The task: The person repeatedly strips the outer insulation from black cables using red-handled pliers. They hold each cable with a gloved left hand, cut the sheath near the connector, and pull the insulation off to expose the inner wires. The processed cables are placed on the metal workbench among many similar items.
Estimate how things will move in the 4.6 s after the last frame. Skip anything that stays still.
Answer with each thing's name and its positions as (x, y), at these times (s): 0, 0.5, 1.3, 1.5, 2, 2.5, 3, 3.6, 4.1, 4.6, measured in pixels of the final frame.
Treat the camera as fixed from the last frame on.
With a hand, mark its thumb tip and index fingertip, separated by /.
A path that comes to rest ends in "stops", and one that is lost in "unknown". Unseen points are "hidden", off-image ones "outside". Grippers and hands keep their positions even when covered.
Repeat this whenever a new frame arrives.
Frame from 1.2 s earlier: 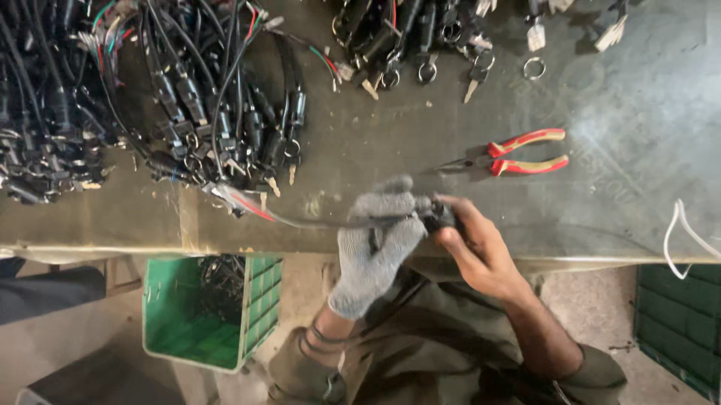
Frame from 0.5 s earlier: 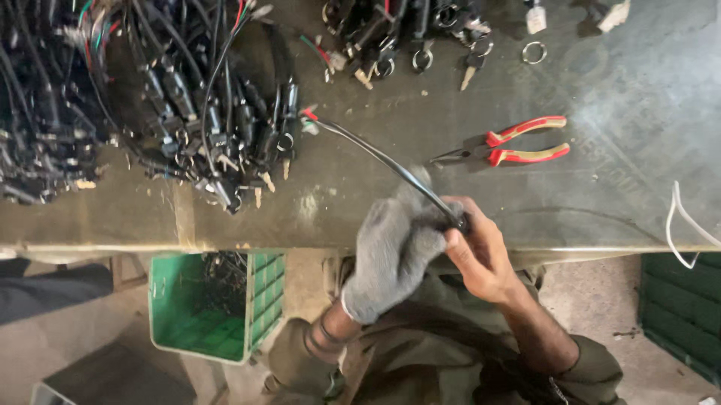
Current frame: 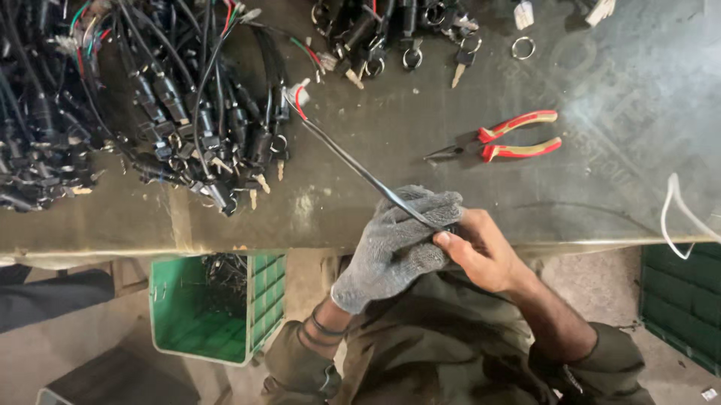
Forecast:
red-handled pliers: (501, 142) (501, 142) (548, 186) (471, 210) (471, 226) (468, 227) (455, 228) (451, 209) (497, 148) (488, 155)
black cable with key switch: (377, 183) (406, 166) (487, 174) (501, 170) (483, 171) (487, 160) (482, 163) (492, 168) hidden hidden
left hand: (444, 261)/(453, 221) (432, 234)/(441, 214) (457, 250)/(453, 212) (455, 256)/(444, 197) (448, 265)/(420, 182) (438, 250)/(417, 195) (433, 246)/(412, 186) (418, 226)/(398, 163) (328, 85)/(283, 30) (352, 92)/(360, 96)
right hand: (443, 242)/(428, 233) (447, 232)/(442, 201) (489, 211)/(491, 194) (473, 222)/(467, 193) (455, 224)/(461, 204) (464, 230)/(476, 215) (442, 237)/(459, 221) (445, 208)/(457, 188) (428, 171)/(468, 120) (438, 163)/(478, 120)

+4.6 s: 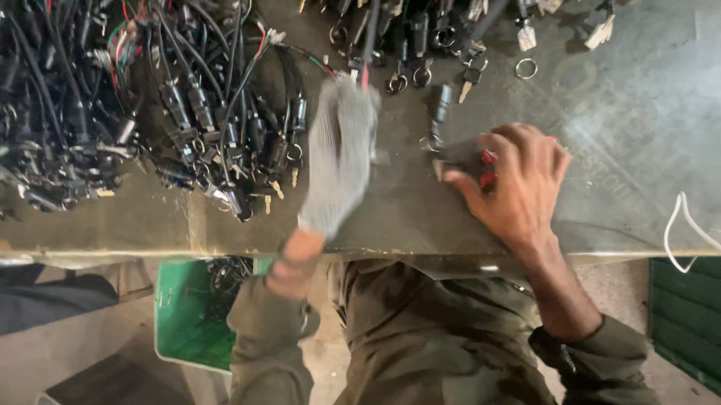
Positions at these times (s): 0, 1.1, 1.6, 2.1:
black cable with key switch: (370, 45) (405, 268) (460, 252) (378, 172)
left hand: (366, 109)/(373, 112) (346, 224)/(381, 214) (487, 349)/(495, 330) (383, 200)/(398, 193)
right hand: (444, 176)/(481, 137) (402, 271)/(419, 267) (600, 361)/(493, 315) (493, 211)/(500, 179)

